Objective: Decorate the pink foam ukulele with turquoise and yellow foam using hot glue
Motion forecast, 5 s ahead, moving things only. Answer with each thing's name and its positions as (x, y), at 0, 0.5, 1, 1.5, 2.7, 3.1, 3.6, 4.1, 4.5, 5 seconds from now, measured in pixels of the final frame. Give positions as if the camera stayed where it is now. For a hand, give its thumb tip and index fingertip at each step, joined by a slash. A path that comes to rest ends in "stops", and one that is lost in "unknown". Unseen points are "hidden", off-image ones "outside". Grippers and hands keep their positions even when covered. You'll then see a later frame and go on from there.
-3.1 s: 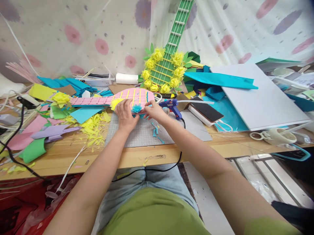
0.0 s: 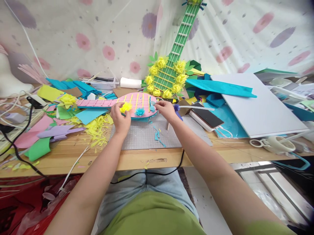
dark blue hot glue gun: (176, 108) (176, 108) (176, 108) (178, 103) (165, 102) (165, 101) (177, 107) (175, 109) stops
small turquoise foam petal: (154, 104) (150, 108) (140, 104) (138, 105) (141, 107) (141, 106) (132, 105) (130, 111) (130, 113) (130, 114)
left hand: (125, 112)/(124, 104) (148, 109)/(148, 107) (139, 106)/(140, 105) (138, 107)/(138, 104) (139, 108)/(139, 105) (140, 109)/(140, 106) (131, 108)/(131, 104) (129, 112)/(126, 112) (126, 114)/(122, 113) (124, 115)/(120, 116)
right hand: (155, 106)/(154, 107) (150, 110)/(149, 111) (178, 120)/(182, 123) (172, 109)/(174, 110) (158, 108)/(164, 111) (158, 108)/(164, 110) (171, 111)/(174, 112) (173, 114)/(181, 113) (149, 116)/(151, 111) (137, 112)/(135, 104)

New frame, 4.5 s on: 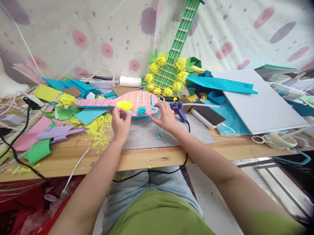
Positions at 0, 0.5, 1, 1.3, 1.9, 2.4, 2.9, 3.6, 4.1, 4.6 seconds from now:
small turquoise foam petal: (131, 111) (131, 113) (132, 115) (134, 115) (138, 114) (138, 114) (137, 114) (139, 113) stops
left hand: (128, 113)/(123, 113) (125, 114)/(121, 115) (131, 116)/(130, 116) (134, 117)/(133, 115) (137, 117)/(138, 116) (136, 117)/(138, 115) (135, 118)/(137, 118) (137, 117)/(139, 116) stops
right hand: (151, 115)/(153, 109) (139, 111)/(136, 103) (141, 111)/(137, 114) (138, 115)/(139, 113) (142, 112)/(141, 112) stops

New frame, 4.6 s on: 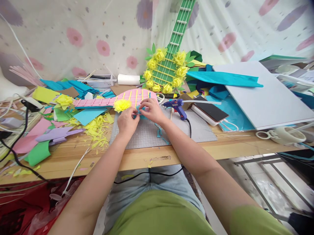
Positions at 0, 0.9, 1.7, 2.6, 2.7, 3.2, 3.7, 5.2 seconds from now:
left hand: (138, 115)/(137, 113) (130, 108)/(123, 104) (135, 113)/(130, 102) (139, 117)/(134, 106) (140, 117)/(134, 106) (138, 116)/(131, 106) (138, 116)/(130, 106) (128, 113)/(125, 104)
right hand: (140, 110)/(140, 110) (149, 100)/(147, 102) (154, 108)/(153, 104) (156, 108)/(155, 104) (155, 108)/(154, 104) (155, 109)/(154, 105) (155, 108)/(154, 105) (157, 106)/(155, 107)

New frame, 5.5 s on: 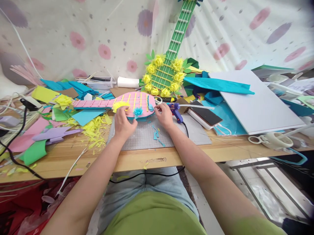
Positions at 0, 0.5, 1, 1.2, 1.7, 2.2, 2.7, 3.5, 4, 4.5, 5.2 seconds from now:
small turquoise foam petal: hidden hidden hidden hidden hidden hidden (155, 110) (143, 106) (139, 107) (138, 107) (142, 108)
left hand: (133, 120)/(129, 108) (135, 118)/(132, 107) (135, 117)/(131, 106) (134, 117)/(131, 105) (135, 117)/(132, 104) (136, 118)/(132, 106) (136, 117)/(133, 105) (143, 105)/(140, 108) (141, 111)/(136, 103) (139, 109)/(133, 102) (142, 109)/(137, 101)

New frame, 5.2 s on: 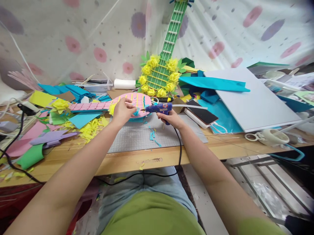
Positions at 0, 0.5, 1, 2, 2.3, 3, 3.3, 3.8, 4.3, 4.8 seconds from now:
dark blue hot glue gun: (163, 108) (163, 108) (163, 107) (175, 104) (169, 108) stops
small turquoise foam petal: (137, 109) (138, 110) (138, 109) (132, 108) (125, 108) (121, 109) (120, 109) (127, 112) (131, 115) (131, 114)
left hand: (137, 110)/(132, 103) (139, 111)/(133, 103) (138, 112)/(133, 104) (131, 109)/(127, 103) (124, 109)/(119, 102) (121, 109)/(116, 103) (120, 109)/(114, 103) (126, 114)/(124, 108) (128, 116)/(128, 111) (126, 113)/(129, 109)
right hand: (156, 114)/(159, 117) (156, 114)/(160, 117) (156, 113)/(160, 117) (166, 108)/(170, 112) (163, 112)/(167, 114) (131, 120)/(131, 109) (131, 114)/(128, 108) (135, 113)/(133, 109) stops

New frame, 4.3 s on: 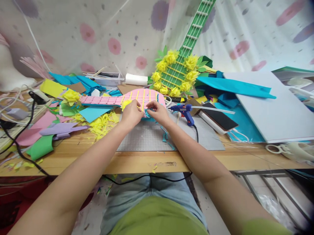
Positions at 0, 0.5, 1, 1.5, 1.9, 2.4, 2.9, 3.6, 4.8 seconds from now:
small turquoise foam petal: hidden hidden hidden hidden hidden hidden (161, 106) (162, 106) (168, 119)
left hand: (140, 113)/(141, 108) (139, 110)/(141, 106) (140, 110)/(142, 106) (142, 107)/(142, 105) (142, 102)/(142, 102) (137, 91)/(137, 87) (139, 101)/(139, 96) (151, 103)/(152, 99) (169, 120)/(164, 116)
right hand: (149, 111)/(146, 107) (149, 111)/(146, 108) (149, 111)/(147, 107) (149, 111)/(146, 107) (147, 109)/(147, 106) (161, 103)/(158, 100) (161, 105)/(164, 107) (159, 105)/(164, 108) (178, 113)/(184, 110)

